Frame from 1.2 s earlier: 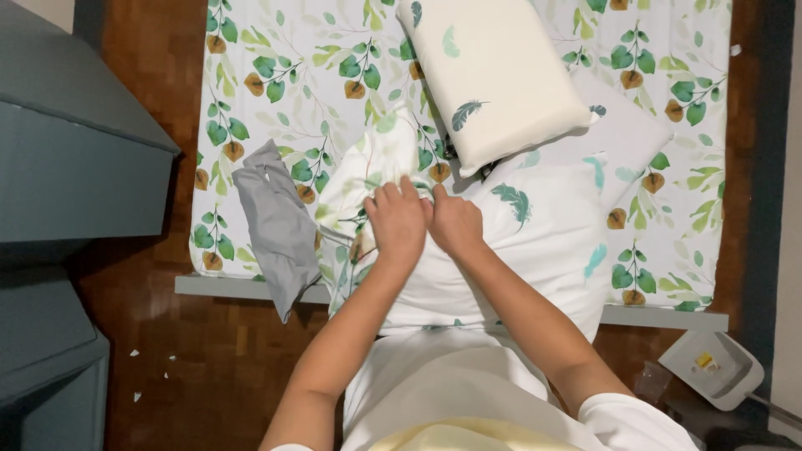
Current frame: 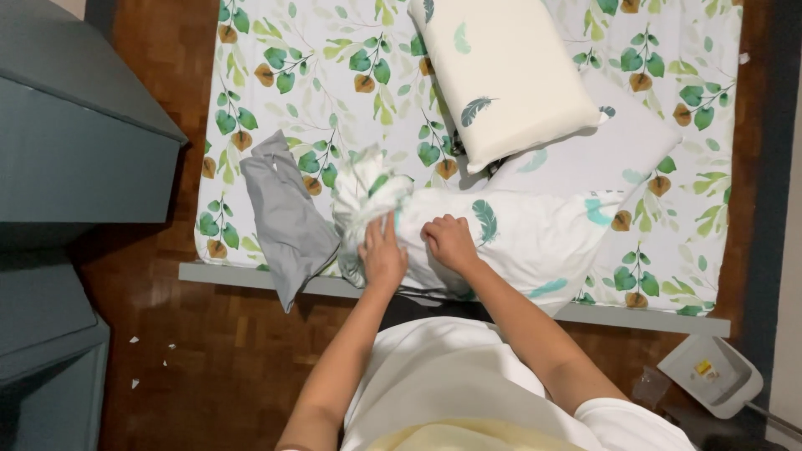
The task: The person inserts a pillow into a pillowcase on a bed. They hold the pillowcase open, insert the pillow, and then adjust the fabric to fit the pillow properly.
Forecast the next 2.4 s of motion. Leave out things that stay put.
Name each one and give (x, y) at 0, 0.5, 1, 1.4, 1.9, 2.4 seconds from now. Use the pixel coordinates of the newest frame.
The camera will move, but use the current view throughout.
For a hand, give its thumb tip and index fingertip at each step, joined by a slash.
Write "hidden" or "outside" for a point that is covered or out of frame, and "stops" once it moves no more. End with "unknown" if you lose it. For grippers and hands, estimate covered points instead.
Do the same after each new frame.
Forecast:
leaf-print pillowcase: (363, 200) (371, 184) (366, 205) (374, 214) (383, 153) (405, 127)
soft white feather-print pillow: (501, 244) (499, 240) (502, 244) (507, 246) (515, 244) (425, 250)
left hand: (405, 251)/(392, 213) (380, 232)/(345, 208) (379, 213)/(379, 197) (391, 213)/(394, 215) (391, 208)/(380, 188) (375, 151)/(377, 147)
right hand: (427, 236)/(428, 239) (414, 230)/(432, 183) (428, 256)/(427, 237) (423, 253)/(419, 222) (442, 209)/(447, 203) (448, 236)/(456, 223)

